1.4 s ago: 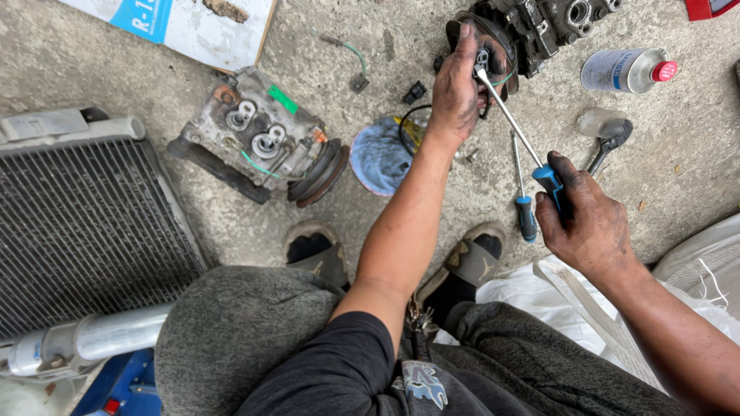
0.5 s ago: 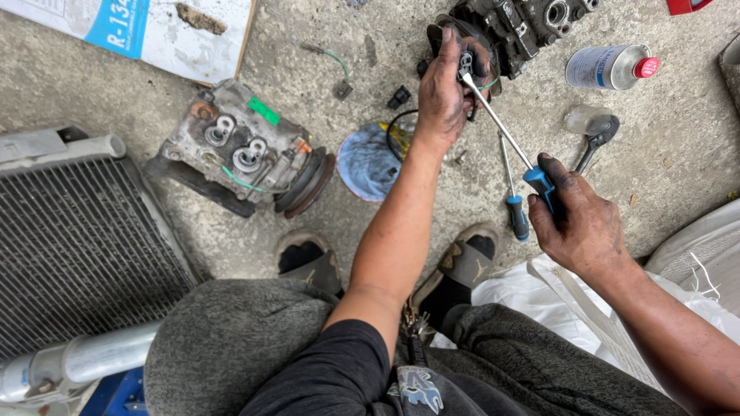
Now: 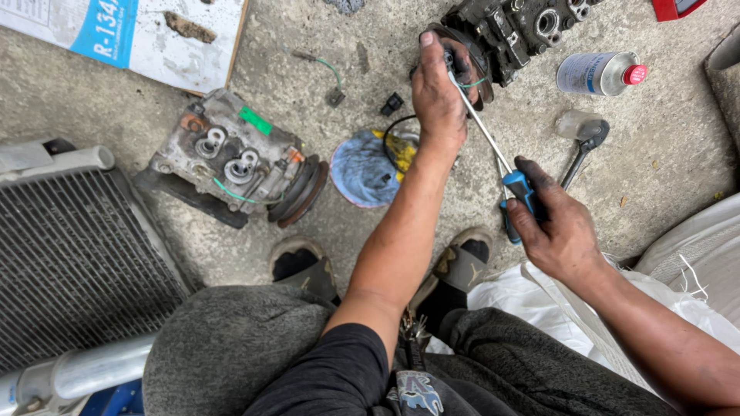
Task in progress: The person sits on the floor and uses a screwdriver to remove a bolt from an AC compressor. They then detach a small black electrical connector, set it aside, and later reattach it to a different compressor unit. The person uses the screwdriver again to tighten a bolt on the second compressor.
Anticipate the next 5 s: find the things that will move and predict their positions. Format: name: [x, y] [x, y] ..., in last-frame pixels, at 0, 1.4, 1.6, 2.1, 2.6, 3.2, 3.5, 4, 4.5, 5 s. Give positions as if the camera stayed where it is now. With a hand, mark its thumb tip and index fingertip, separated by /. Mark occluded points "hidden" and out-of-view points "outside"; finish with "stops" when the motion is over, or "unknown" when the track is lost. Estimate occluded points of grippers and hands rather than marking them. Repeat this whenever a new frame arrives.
flat-head screwdriver with blue and black handle: [512, 176] [501, 75] [495, 71] [493, 76] [547, 60] [514, 169] [559, 224] [634, 339] outside outside
black electrical connector with cable: [447, 60] [473, 72] [469, 73] [468, 77] [455, 73] [467, 153] [500, 226] [593, 360] outside outside
left hand: [428, 42]/[463, 60] [444, 56]/[484, 64] [447, 62]/[481, 66] [456, 68]/[479, 69] [429, 60]/[467, 65] [442, 191]/[486, 145] [497, 279]/[491, 208] outside outside outside
right hand: [512, 203]/[524, 159] [483, 106]/[522, 80] [480, 100]/[516, 70] [482, 96]/[515, 73] [516, 85]/[556, 68] [480, 212]/[516, 179] [509, 259]/[556, 224] [567, 346]/[607, 302] outside outside

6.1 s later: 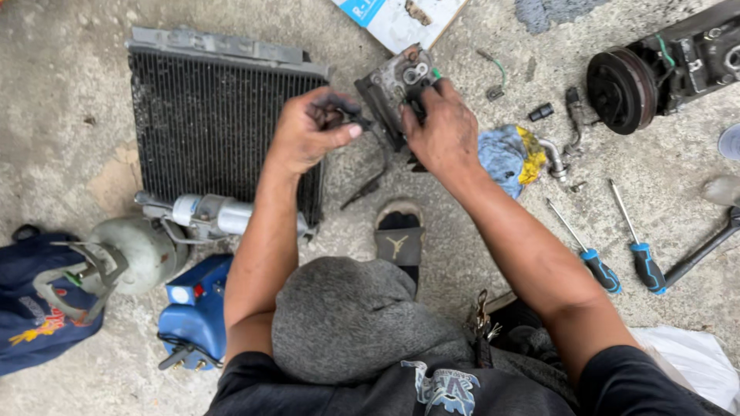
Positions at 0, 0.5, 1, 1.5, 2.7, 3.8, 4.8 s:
Phillips screwdriver with blue and black handle: [637, 243] [637, 243] [637, 243] [637, 243] [637, 243] [631, 229] [410, 163]
black electrical connector with cable: [350, 118] [355, 108] [350, 104] [348, 101] [341, 93] [347, 100] [359, 104]
silver AC compressor with green tape: [407, 92] [405, 86] [405, 85] [404, 84] [399, 79] [419, 102] [419, 102]
left hand: [357, 135]/[352, 112] [366, 124]/[363, 104] [359, 119]/[358, 100] [361, 116]/[360, 96] [349, 105]/[351, 87] [361, 120]/[368, 88] [370, 125]/[384, 81]
right hand: [404, 108]/[420, 100] [395, 99]/[406, 97] [395, 97]/[408, 92] [390, 96]/[399, 89] [393, 93]/[399, 78] [609, 226]/[636, 226] [411, 165]/[407, 150]

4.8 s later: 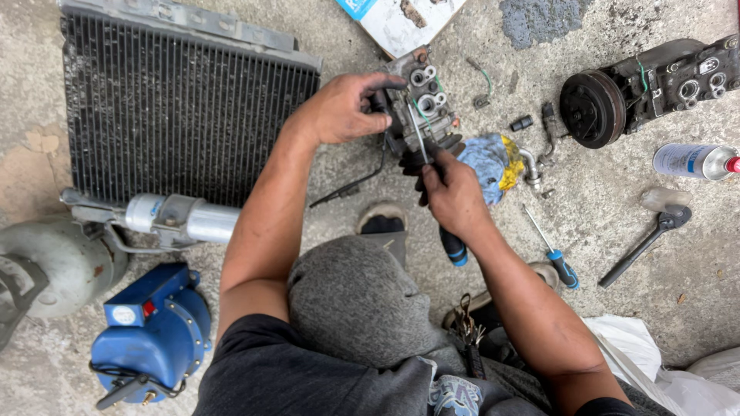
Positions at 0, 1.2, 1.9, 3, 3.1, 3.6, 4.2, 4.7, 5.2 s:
flat-head screwdriver with blue and black handle: [553, 252] [553, 245] [445, 171] [429, 170] [428, 167] [435, 174] [555, 243] stops
Phillips screwdriver with blue and black handle: [429, 168] [502, 253] stops
black electrical connector with cable: [376, 104] [374, 102] [378, 102] [378, 102] [378, 101] [378, 102] [386, 104] [374, 107] [391, 122]
left hand: [386, 126]/[402, 83] [385, 125]/[399, 84] [389, 126]/[404, 83] [391, 128]/[404, 86] [389, 128]/[404, 86] [391, 128]/[406, 85] [394, 129]/[409, 89] [387, 126]/[393, 94] [389, 134]/[392, 110]
right hand: [427, 169]/[421, 154] [546, 255]/[563, 239] [438, 179]/[442, 179] [420, 181]/[426, 161] [422, 180]/[427, 161] [436, 196]/[441, 168] [425, 125]/[434, 121] [414, 136]/[414, 131] [407, 145]/[411, 139]

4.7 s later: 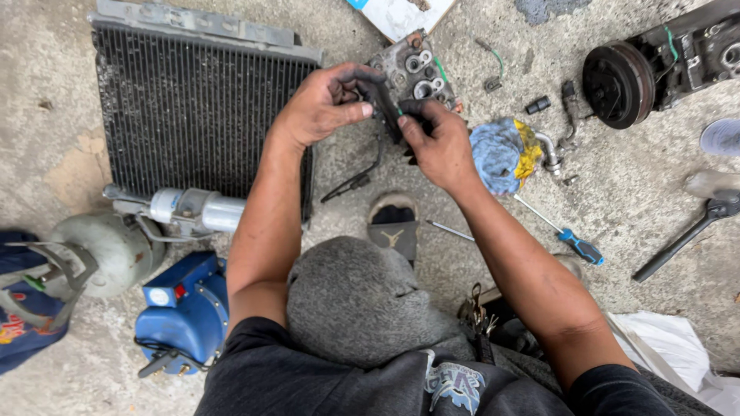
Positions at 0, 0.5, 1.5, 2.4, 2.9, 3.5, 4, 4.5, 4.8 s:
black electrical connector with cable: [358, 95] [378, 110] [392, 120] [383, 129] [388, 132] [392, 130] [393, 130] [393, 128] [392, 123]
left hand: [372, 113]/[379, 80] [376, 122]/[378, 97] [389, 121]/[388, 108] [377, 140]/[377, 118] [380, 140]/[381, 118] [390, 141]/[388, 121] [389, 138]/[390, 118] [388, 133]/[387, 116] [389, 129]/[386, 113]
right hand: [402, 122]/[404, 118] [395, 132]/[401, 126] [397, 140]/[400, 126] [394, 147]/[399, 129] [394, 147]/[408, 131] [404, 142]/[403, 135] [403, 144]/[407, 136] [395, 149]/[412, 140] [402, 150]/[407, 140]

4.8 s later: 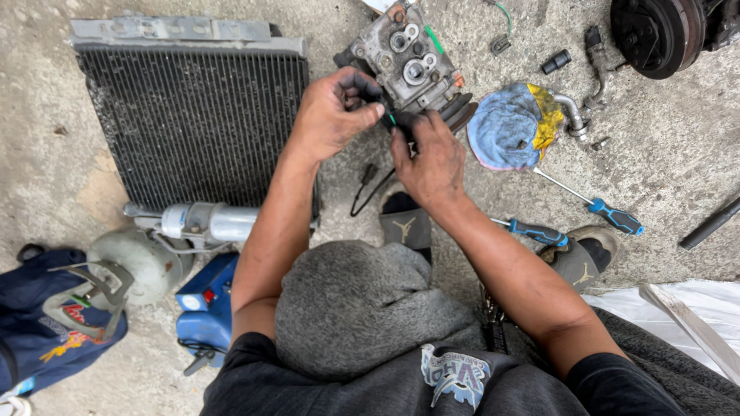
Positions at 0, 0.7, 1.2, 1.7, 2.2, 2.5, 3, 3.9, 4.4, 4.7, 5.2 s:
left hand: [381, 112]/[375, 94] [381, 111]/[377, 95] [381, 112]/[376, 93] [391, 126]/[383, 92] [392, 113]/[378, 83] [392, 114]/[380, 85] [389, 115]/[378, 89] [394, 111]/[379, 83] stops
right hand: [396, 134]/[401, 121] [398, 128]/[403, 117] [395, 122]/[404, 116] [401, 120]/[406, 112] [408, 116]/[409, 105] [405, 118]/[409, 116] [404, 118]/[405, 111] [411, 110]/[412, 108] [410, 113]/[415, 108] [408, 112]/[412, 106] [412, 107]/[413, 106]

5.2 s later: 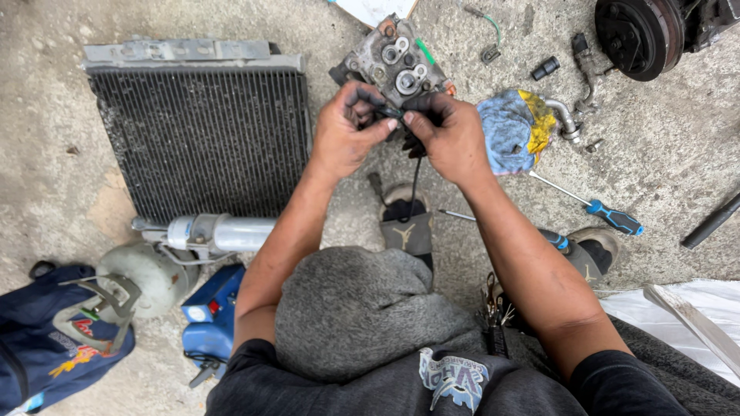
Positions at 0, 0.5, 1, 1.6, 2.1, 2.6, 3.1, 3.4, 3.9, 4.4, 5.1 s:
black electrical connector with cable: [390, 112] [392, 116] [387, 127] [390, 128] [387, 116] [390, 112] [387, 121] [387, 118] [388, 112] [388, 111] [379, 105]
left hand: [393, 124]/[378, 103] [395, 127]/[381, 107] [381, 115]/[377, 111] [379, 122]/[373, 115] [391, 123]/[378, 111] [395, 125]/[387, 107] [394, 137]/[382, 100] [395, 135]/[380, 99] [387, 130]/[371, 98] [389, 123]/[372, 90] [371, 114]/[349, 80]
right hand: [408, 116]/[408, 115] [409, 124]/[408, 104] [404, 138]/[399, 118] [389, 142]/[393, 121] [400, 129]/[401, 105] [404, 115]/[407, 105] [399, 126]/[407, 114] [401, 124]/[408, 111] [399, 125]/[407, 118] [400, 127]/[399, 114] [388, 139]/[394, 104]

